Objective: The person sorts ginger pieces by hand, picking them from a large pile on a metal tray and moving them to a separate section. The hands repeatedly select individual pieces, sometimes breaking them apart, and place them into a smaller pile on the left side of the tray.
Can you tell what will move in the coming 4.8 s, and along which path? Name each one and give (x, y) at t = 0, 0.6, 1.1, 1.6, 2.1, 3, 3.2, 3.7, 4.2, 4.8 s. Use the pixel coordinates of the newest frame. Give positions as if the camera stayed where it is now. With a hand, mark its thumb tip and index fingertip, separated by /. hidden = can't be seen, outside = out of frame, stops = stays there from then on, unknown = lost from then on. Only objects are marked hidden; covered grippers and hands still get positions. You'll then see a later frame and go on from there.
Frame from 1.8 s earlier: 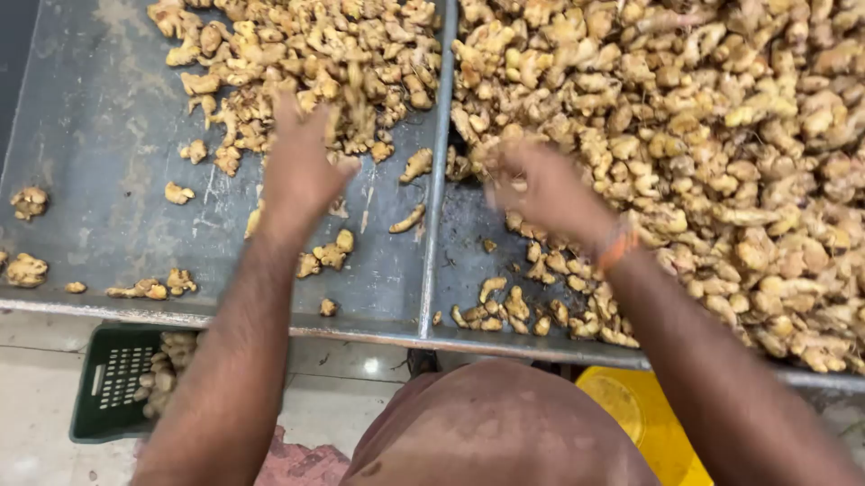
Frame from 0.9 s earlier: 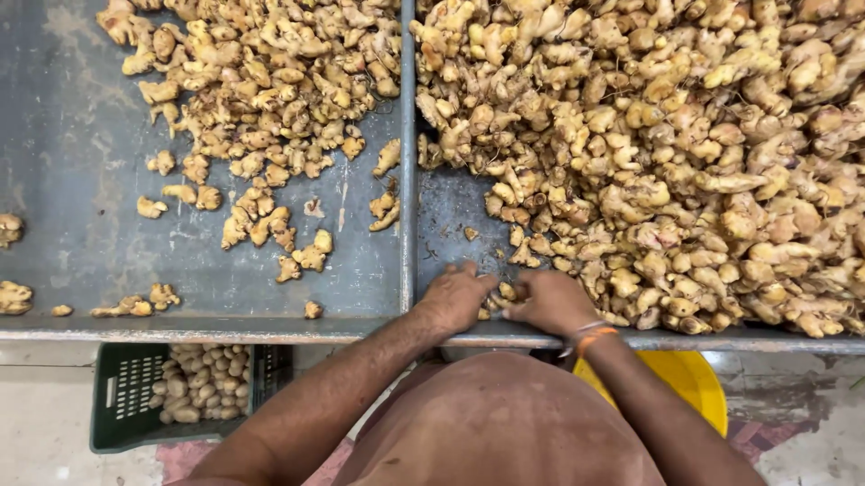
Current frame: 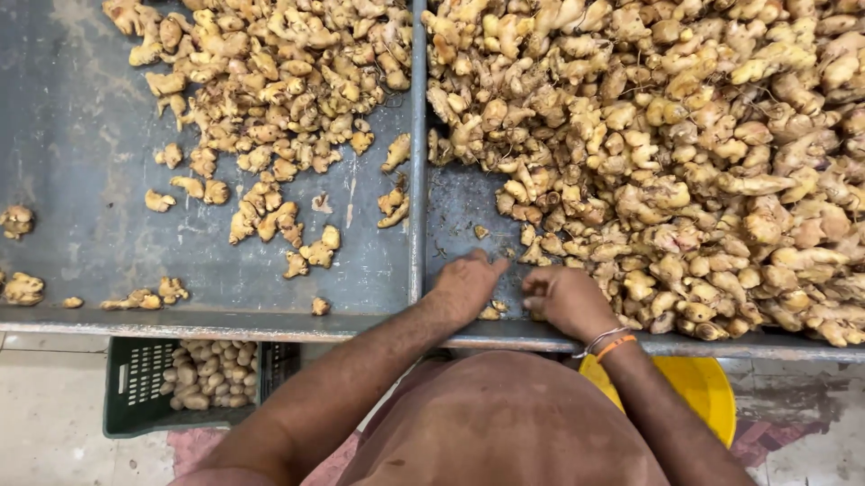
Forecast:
handful of small ginger bits: (492, 309) (489, 294) (497, 302) (488, 254) (471, 256) (515, 285) (509, 248) (269, 122) hidden hidden
bunch of rounded ginger knobs: hidden hidden (622, 273) (606, 276) (590, 279) (555, 251) (520, 235) (268, 112) hidden hidden
left hand: (472, 287)/(498, 263) (516, 274)/(497, 266) (476, 313)/(484, 312) (501, 246)/(500, 235) (485, 227)/(487, 224) (525, 237)/(546, 234) (484, 194)/(523, 205) (237, 60)/(249, 59) (462, 217)/(468, 199) (488, 224)/(500, 218)
right hand: (524, 306)/(531, 295) (535, 307)/(528, 305) (637, 260)/(622, 246) (538, 302)/(543, 302) (608, 276)/(581, 261) (579, 254)/(567, 243) (543, 225)/(531, 211) (453, 166)/(451, 146) (478, 314)/(480, 299) (531, 307)/(556, 301)

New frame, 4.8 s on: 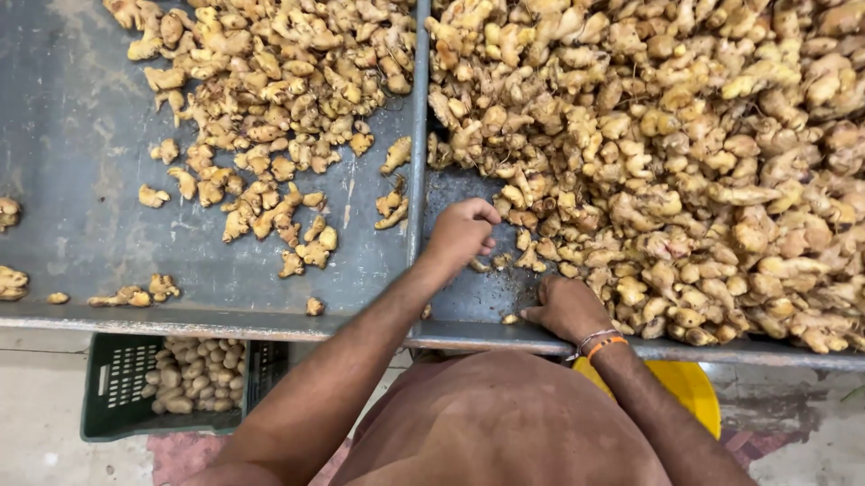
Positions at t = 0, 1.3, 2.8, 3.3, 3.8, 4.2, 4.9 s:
left hand: (485, 232)/(498, 227) (349, 201)/(326, 185) (565, 257)/(583, 211) (599, 283)/(640, 252) (468, 228)/(493, 187) (475, 244)/(495, 210) (497, 186)/(503, 175)
right hand: (524, 316)/(549, 310) (498, 276)/(484, 260) (574, 277)/(610, 227) (549, 315)/(560, 277) (535, 280)/(560, 240) (567, 328)/(572, 327) (609, 269)/(604, 255)

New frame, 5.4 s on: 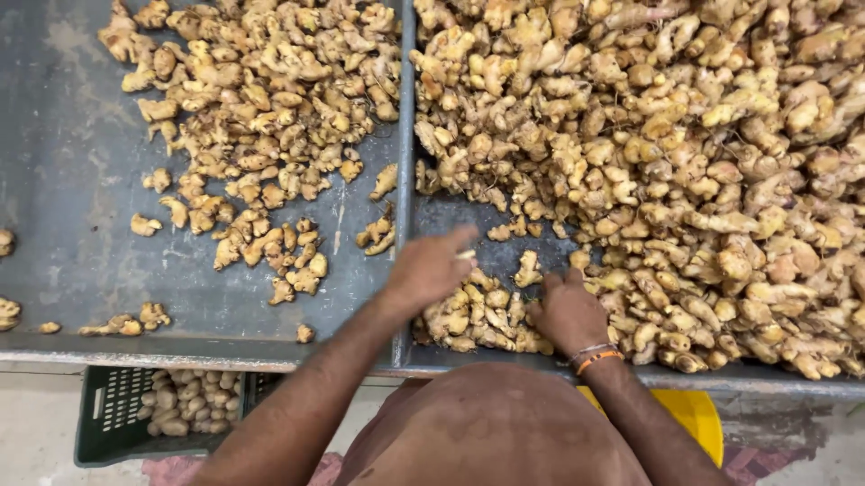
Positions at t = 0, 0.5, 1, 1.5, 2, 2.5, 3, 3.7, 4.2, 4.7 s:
small ginger piece with stalk: (464, 257) (499, 264) (540, 272) (758, 188) hidden hidden hidden hidden hidden hidden
broad flat ginger piece: hidden hidden hidden hidden hidden hidden (412, 241) (472, 294) (478, 296) (436, 268)
slim dark-tipped ginger piece: hidden hidden hidden hidden hidden (535, 267) (523, 290) (551, 293) (615, 273) hidden
left hand: (473, 261)/(476, 242) (460, 293)/(467, 289) (533, 292)/(529, 260) (483, 273)/(480, 265) (465, 309)/(474, 290) (469, 325)/(485, 284) (398, 239)/(406, 198) (460, 297)/(475, 251) (468, 300)/(479, 258) (433, 254)/(450, 229)
right hand: (529, 307)/(553, 286) (544, 293)/(549, 283) (559, 272)/(560, 255) (741, 213)/(739, 203) (617, 249)/(605, 215) (534, 272)/(534, 260) (513, 305)/(521, 288) (571, 288)/(564, 270) (647, 258)/(627, 247) unknown

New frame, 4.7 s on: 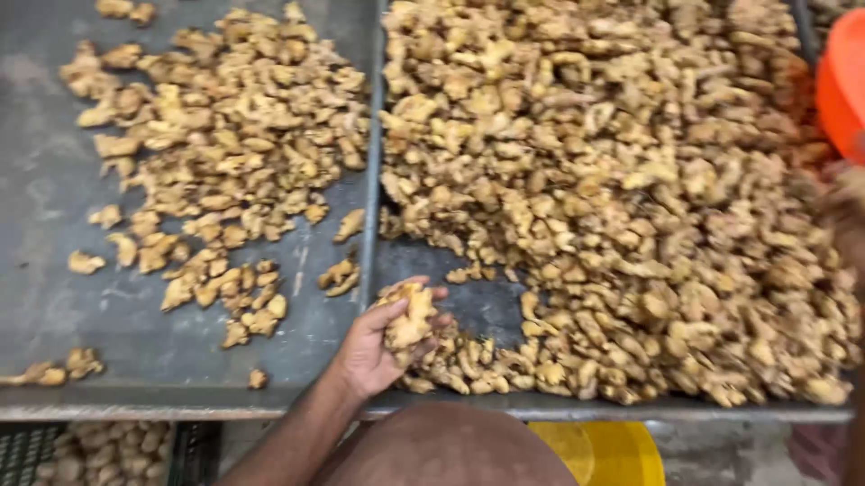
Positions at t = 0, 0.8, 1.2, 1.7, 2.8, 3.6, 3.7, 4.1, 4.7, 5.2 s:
broad flat ginger piece: (408, 317) (245, 120) hidden hidden hidden hidden hidden hidden hidden hidden
knobby ginger piece: hidden hidden hidden hidden (488, 326) (501, 320) (491, 318) (485, 327) (439, 295) hidden
left hand: (406, 303)/(421, 281) (296, 141)/(198, 115) (418, 331)/(421, 296) (413, 338)/(427, 318) (483, 340)/(482, 319) (482, 333)/(492, 310) (490, 337)/(489, 301) (483, 337)/(483, 316) (444, 289)/(439, 284) (349, 153)/(348, 139)

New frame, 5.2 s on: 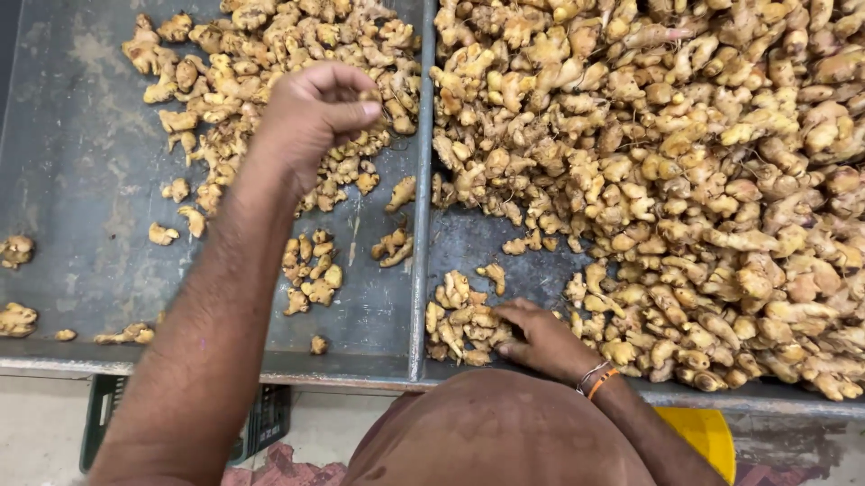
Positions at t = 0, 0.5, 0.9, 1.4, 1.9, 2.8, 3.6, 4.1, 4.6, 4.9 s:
handful of ginger pieces: hidden hidden (570, 305) (497, 326) (486, 217) hidden hidden hidden hidden hidden
bunch of yellow ginger pieces: hidden hidden hidden hidden hidden hidden (576, 339) (582, 303) (490, 281) (332, 151)
left hand: (381, 109)/(379, 94) (410, 126)/(338, 32) (473, 358)/(482, 292) (466, 330)/(494, 305) (477, 240)/(481, 212) (461, 342)/(474, 324) (444, 336)/(452, 304) (463, 334)/(474, 321) (497, 267)/(491, 234) (320, 144)/(319, 129)
right hand: (503, 354)/(492, 310) (512, 349)/(491, 310) (543, 308)/(547, 278) (502, 305)/(496, 285) (496, 212)/(496, 204) (540, 356)/(543, 316) (577, 349)/(573, 318) (578, 296)/(577, 282) (532, 267)/(515, 237) (545, 277)/(530, 262)

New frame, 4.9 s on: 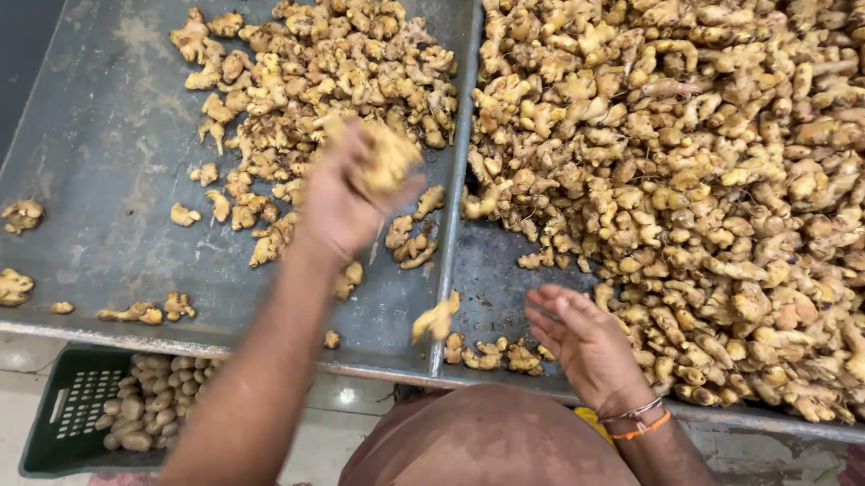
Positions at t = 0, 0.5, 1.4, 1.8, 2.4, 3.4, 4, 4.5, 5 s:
tapered curved ginger piece: (435, 319) (385, 329) stops
ginger piece with stringy roots: hidden hidden hidden (424, 172) (463, 241) (409, 149) hidden hidden hidden
ginger root scraps: hidden hidden hidden hidden (450, 266) (461, 303) (501, 306) hidden hidden
left hand: (373, 151)/(369, 139) (378, 245)/(367, 215) (431, 146)/(423, 136) (413, 178)/(415, 180) (436, 245)/(445, 252) (458, 279)/(466, 287) (501, 315)/(493, 298) (505, 301)/(499, 263) (494, 373)/(520, 360)
right hand: (564, 297)/(546, 284) (539, 318)/(538, 305) (580, 348)/(585, 343) (575, 345)/(581, 339) (470, 236)/(456, 208) (482, 190)/(462, 165) (513, 301)/(492, 300) (728, 289)/(729, 278) (773, 267)/(769, 249)

